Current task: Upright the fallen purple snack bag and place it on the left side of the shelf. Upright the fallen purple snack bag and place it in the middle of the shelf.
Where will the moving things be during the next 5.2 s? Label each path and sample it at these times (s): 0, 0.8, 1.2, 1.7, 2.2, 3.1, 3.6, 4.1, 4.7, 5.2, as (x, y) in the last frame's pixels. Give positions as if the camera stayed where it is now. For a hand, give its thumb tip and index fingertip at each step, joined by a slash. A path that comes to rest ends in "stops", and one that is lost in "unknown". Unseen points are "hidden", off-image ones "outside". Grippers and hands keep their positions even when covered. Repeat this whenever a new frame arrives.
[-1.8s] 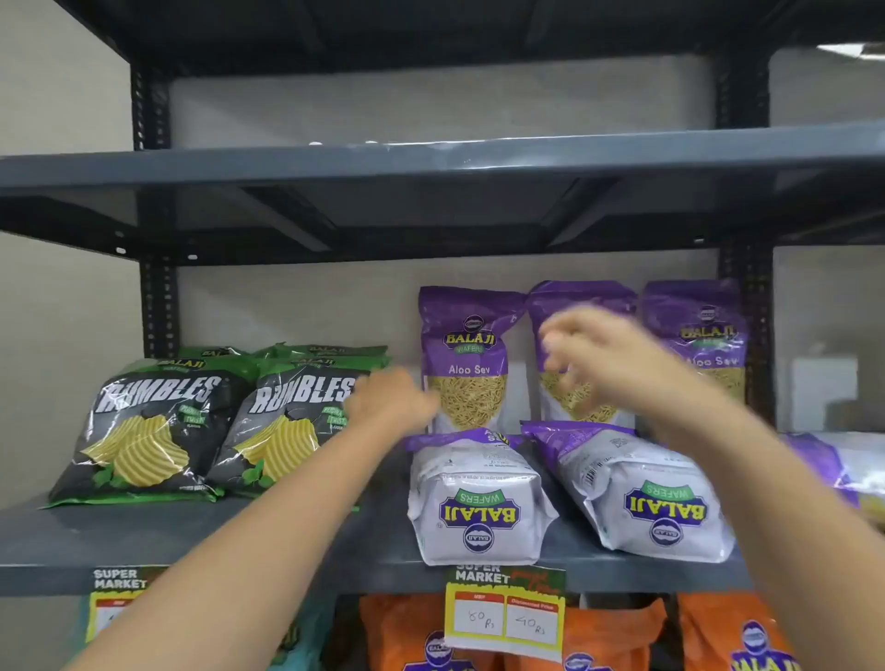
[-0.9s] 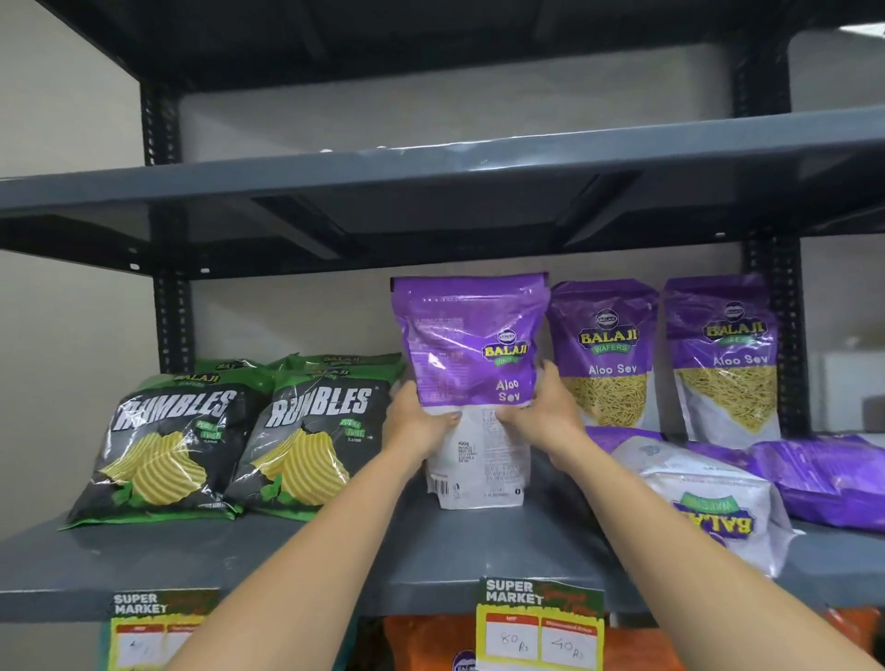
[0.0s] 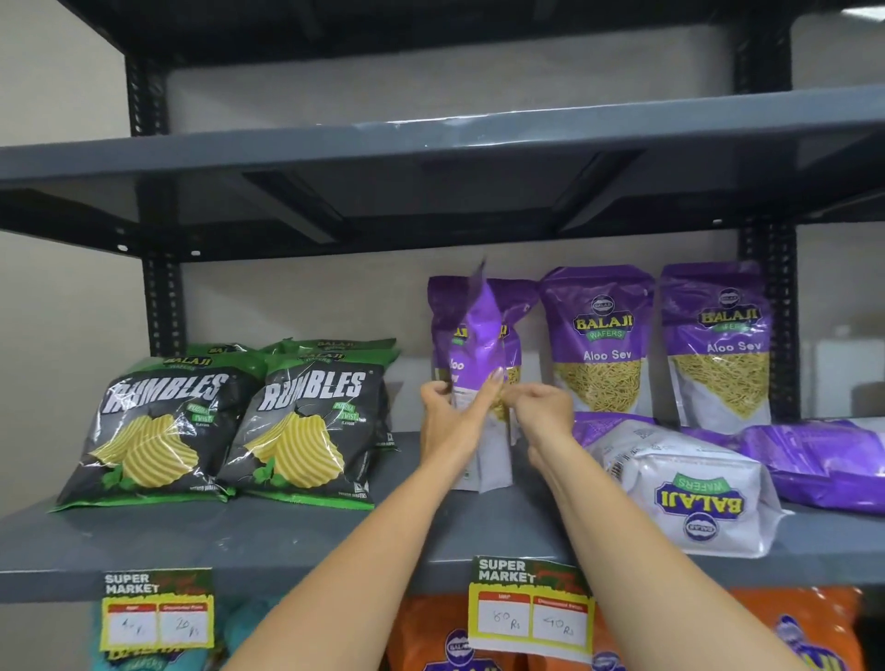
purple Balaji Aloo Sev bag: (481, 376) (475, 374) (469, 379) (466, 387) stops
purple Balaji Aloo Sev bag: (675, 481) (675, 481) (675, 481) (675, 481) (683, 481) (617, 371) (625, 369) (624, 366) (617, 370) (612, 372)
left hand: (497, 372)/(458, 387) (480, 402)/(458, 395) (478, 420)/(449, 408) (468, 434)/(444, 415) (622, 423)/(591, 436) (623, 422)/(557, 357) (612, 434)/(588, 355) (672, 416)/(618, 392) (614, 382)/(598, 388) (560, 380)/(558, 396)
right hand: (500, 398)/(495, 394) (506, 370)/(487, 385) (504, 375)/(502, 392) (510, 386)/(518, 404) (726, 380)/(754, 411) (646, 422)/(676, 380) (660, 377)/(665, 387) (698, 350)/(663, 376) (647, 371)/(655, 367) (632, 383)/(627, 394)

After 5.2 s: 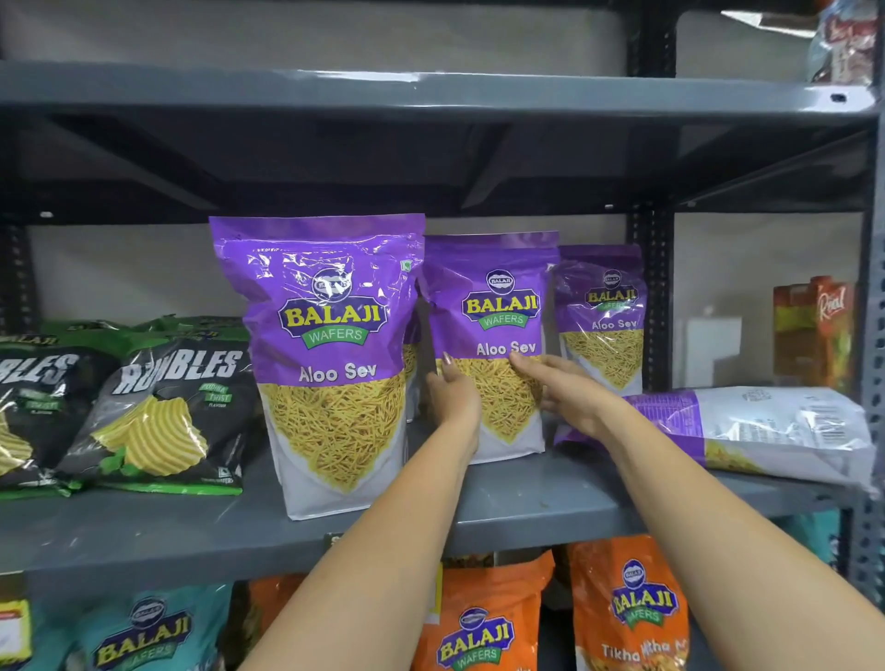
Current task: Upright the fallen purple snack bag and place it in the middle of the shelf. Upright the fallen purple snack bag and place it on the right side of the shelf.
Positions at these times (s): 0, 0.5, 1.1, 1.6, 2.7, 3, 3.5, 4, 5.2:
purple Balaji Aloo Sev bag: (730, 432) (730, 432) (730, 432) (725, 427) (665, 334) (660, 333) (649, 334) stops
left hand: (441, 357)/(445, 373) (443, 361)/(444, 378) (474, 387)/(431, 380) (748, 429)/(663, 403) (670, 373)/(634, 323) (654, 382)/(626, 323) (683, 409)/(662, 383) (727, 362)/(630, 376) (643, 358)/(582, 367)
right hand: (505, 359)/(504, 370) (518, 362)/(520, 369) (550, 342)/(542, 362) (706, 363)/(721, 364) (695, 353)/(699, 354) (682, 357)/(692, 355) (722, 330)/(658, 363) (688, 380)/(681, 373) (678, 376)/(662, 374)

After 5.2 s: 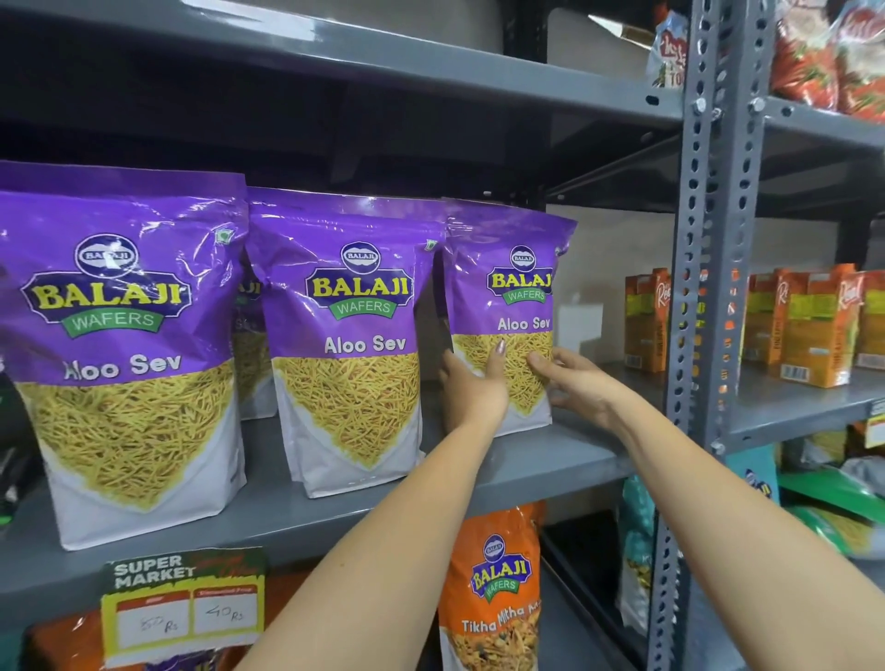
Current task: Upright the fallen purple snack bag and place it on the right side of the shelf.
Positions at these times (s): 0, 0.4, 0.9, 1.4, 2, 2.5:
purple Balaji Aloo Sev bag: (503, 318) (522, 323) stops
left hand: (498, 342)/(448, 352) (517, 353)/(466, 358) (509, 425)/(469, 381) (348, 422)/(288, 354) (305, 444)/(256, 371) (121, 424)/(9, 360)
right hand: (526, 358)/(521, 356) (553, 371)/(548, 363) (575, 356)/(603, 330) (356, 414)/(410, 339) (337, 431)/(409, 352) (126, 417)/(230, 347)

